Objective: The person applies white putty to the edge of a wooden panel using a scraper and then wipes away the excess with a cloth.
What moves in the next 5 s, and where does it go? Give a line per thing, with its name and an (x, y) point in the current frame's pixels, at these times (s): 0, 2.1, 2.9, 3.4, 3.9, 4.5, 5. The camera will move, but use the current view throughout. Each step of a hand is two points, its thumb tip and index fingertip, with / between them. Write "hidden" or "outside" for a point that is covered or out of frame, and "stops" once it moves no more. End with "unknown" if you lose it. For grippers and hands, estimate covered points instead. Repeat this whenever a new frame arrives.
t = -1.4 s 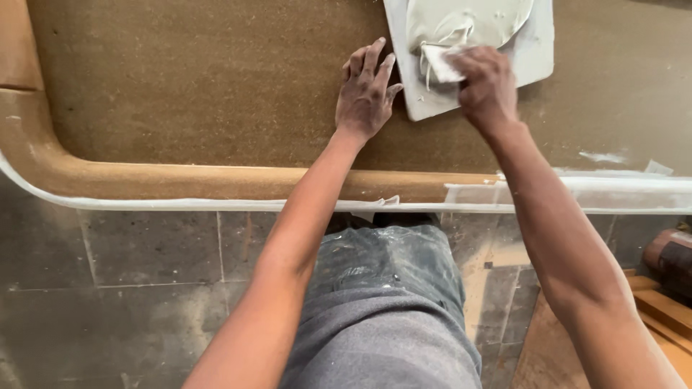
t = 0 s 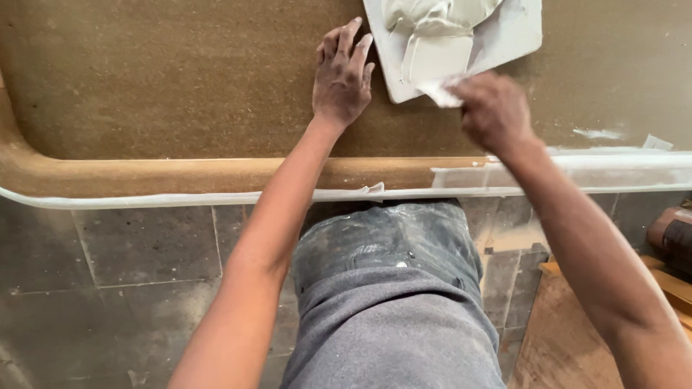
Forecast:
white flat putty scraper: (443, 93) (454, 197) (419, 176) (464, 163) (437, 156) (425, 135) (394, 135)
left hand: (370, 65)/(366, 37) (371, 60)/(366, 46) (353, 82)/(354, 60) (349, 73)/(349, 57) (346, 75)/(344, 59) (343, 69)/(339, 55) (343, 64)/(339, 50)
right hand: (475, 94)/(447, 88) (479, 202)/(452, 188) (439, 186)/(412, 166) (491, 169)/(462, 160) (463, 160)/(438, 154) (452, 139)/(424, 128) (409, 147)/(399, 131)

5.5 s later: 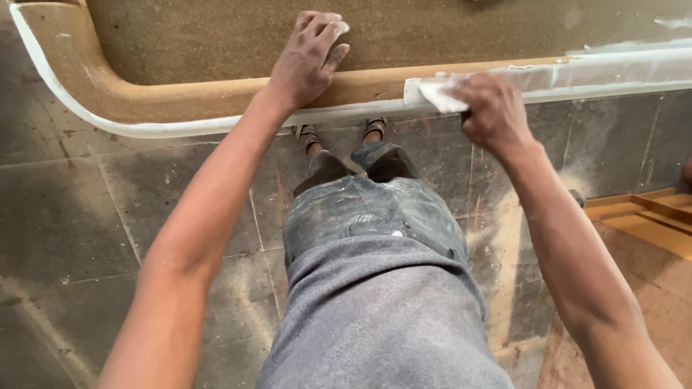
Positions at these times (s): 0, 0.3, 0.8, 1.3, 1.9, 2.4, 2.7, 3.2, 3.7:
white flat putty scraper: (446, 95) (467, 99) (492, 94) (495, 113) (447, 79) (459, 77) (451, 109) (420, 109) (427, 103)
left hand: (345, 48)/(342, 28) (344, 53)/(340, 34) (347, 50)/(344, 32) (347, 53)/(343, 34) (355, 49)/(348, 30) (359, 47)/(351, 27) (357, 41)/(345, 25) (299, 51)/(292, 37) (283, 49)/(275, 31)
right hand: (474, 100)/(446, 95) (484, 108)/(468, 93) (516, 96)/(491, 91) (517, 115)/(496, 111) (475, 99)/(454, 72) (481, 77)/(456, 71) (478, 115)/(447, 102) (450, 111)/(421, 103) (440, 108)/(426, 97)

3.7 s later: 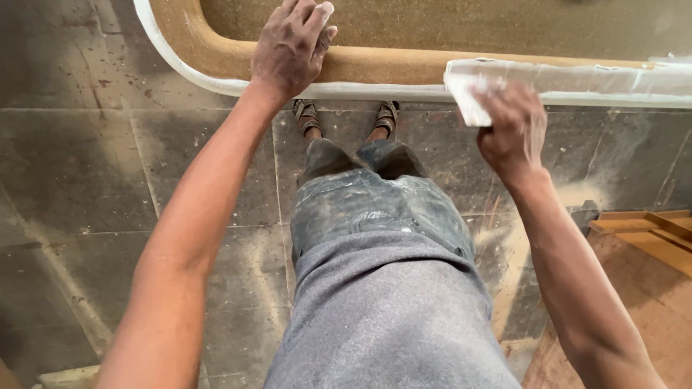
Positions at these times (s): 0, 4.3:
white flat putty scraper: (474, 98) (390, 105)
left hand: (332, 26)/(324, 6) (284, 3)/outside
right hand: (487, 105)/(474, 92) (418, 111)/(395, 97)

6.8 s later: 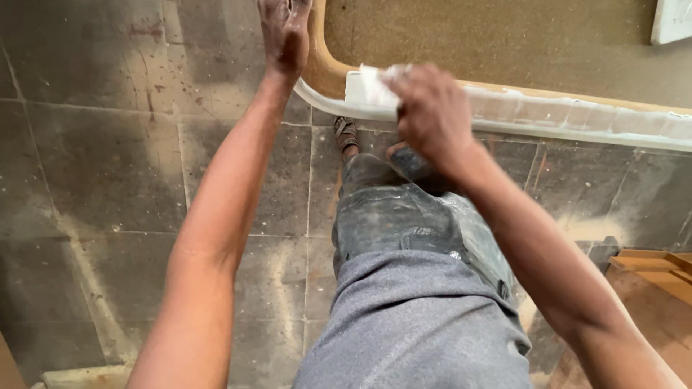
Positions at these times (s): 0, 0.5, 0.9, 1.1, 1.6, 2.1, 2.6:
white flat putty scraper: (381, 85) (365, 126) (326, 115) (336, 136) (423, 165) (409, 161) (417, 136)
right hand: (408, 104)/(380, 89) (391, 127)/(363, 114) (347, 131)/(329, 100) (344, 159)/(332, 129) (443, 184)/(427, 153) (429, 181)/(412, 151) (415, 152)/(415, 136)

